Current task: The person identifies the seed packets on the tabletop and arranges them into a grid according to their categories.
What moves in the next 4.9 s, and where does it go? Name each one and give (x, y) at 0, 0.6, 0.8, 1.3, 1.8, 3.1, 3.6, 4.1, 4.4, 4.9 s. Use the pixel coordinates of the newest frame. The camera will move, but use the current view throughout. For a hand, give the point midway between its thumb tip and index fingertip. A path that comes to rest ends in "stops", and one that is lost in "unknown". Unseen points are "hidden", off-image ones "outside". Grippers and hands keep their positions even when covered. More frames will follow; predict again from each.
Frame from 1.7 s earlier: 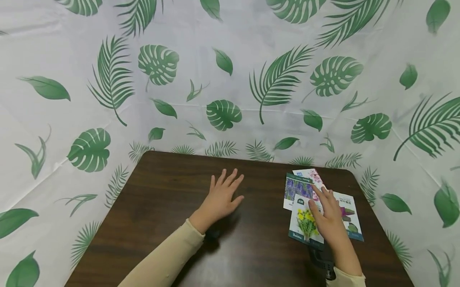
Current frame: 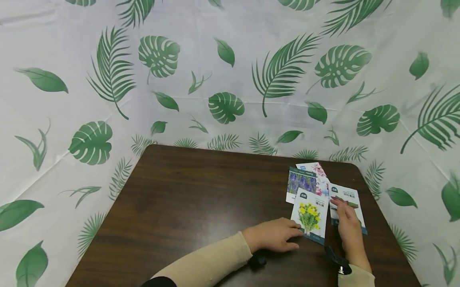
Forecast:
yellow flower seed packet: (310, 215) (301, 217) (298, 216) (291, 215) (282, 213) (248, 187) (229, 175) (218, 169) stops
left hand: (303, 240) (295, 233) (290, 231) (284, 229) (276, 226) (248, 201) (235, 190) (226, 183) (221, 177) (225, 182)
right hand: (339, 201) (335, 202) (334, 202) (335, 202) (334, 202) (335, 202) (334, 202) (333, 203) (330, 203) (327, 204)

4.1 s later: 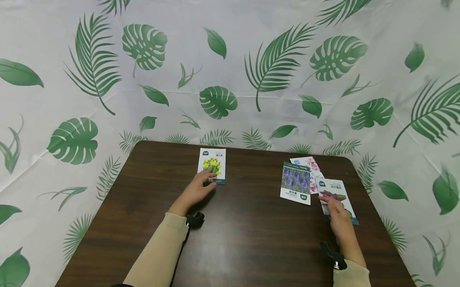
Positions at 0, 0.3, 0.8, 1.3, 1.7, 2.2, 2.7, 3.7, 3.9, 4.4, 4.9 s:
lavender seed packet: (295, 183) (295, 183) (295, 183) (295, 183) (295, 183) (293, 183) (283, 188) (272, 189) (269, 188) (259, 182) (249, 173)
right hand: (326, 198) (324, 198) (321, 199) (318, 199) (305, 202) (297, 206) (292, 208) (277, 206) (275, 205) (264, 197) (255, 187)

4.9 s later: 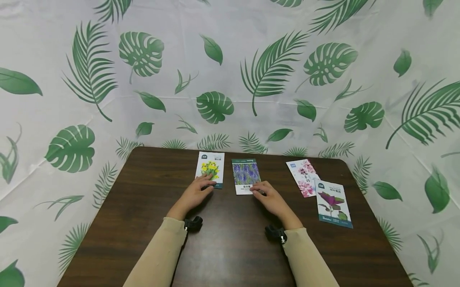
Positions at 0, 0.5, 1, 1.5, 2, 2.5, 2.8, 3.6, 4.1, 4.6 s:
right hand: (253, 190) (253, 187) (254, 188) (253, 189) (256, 186) (269, 180) (285, 177) (293, 179) (294, 179) (296, 181)

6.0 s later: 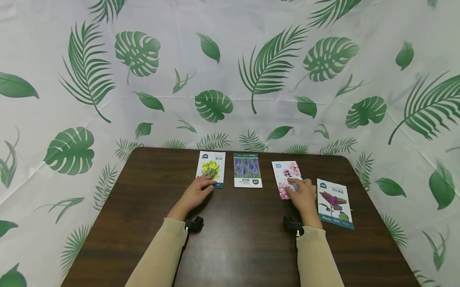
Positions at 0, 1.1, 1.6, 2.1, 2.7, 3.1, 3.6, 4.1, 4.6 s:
pink blossom seed packet: (289, 179) (281, 201) (268, 213) (247, 222) (223, 221) (217, 218) (209, 218) (208, 218) (209, 222)
right hand: (289, 183) (280, 199) (267, 212) (246, 222) (224, 217) (221, 219) (219, 221) (219, 221) (221, 224)

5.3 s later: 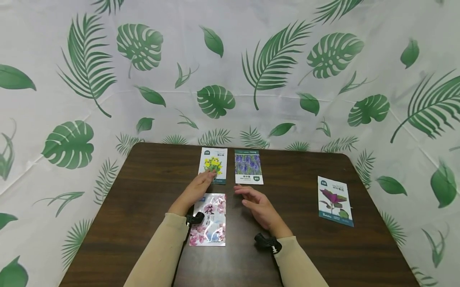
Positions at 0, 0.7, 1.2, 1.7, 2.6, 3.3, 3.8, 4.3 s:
purple water lily seed packet: (335, 201) (335, 201) (335, 201) (335, 201) (335, 201) (329, 200) (325, 201) (313, 203)
right hand: (241, 197) (271, 193) (281, 200) (284, 204) (328, 196) (324, 203) (318, 205) (310, 205)

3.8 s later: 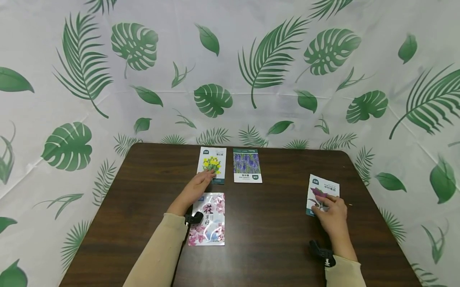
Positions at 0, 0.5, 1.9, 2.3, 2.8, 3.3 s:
purple water lily seed packet: (323, 199) (312, 201) (282, 209) (271, 212) (258, 214) (252, 217)
right hand: (317, 203) (309, 203) (282, 207) (271, 212) (261, 215) (255, 221)

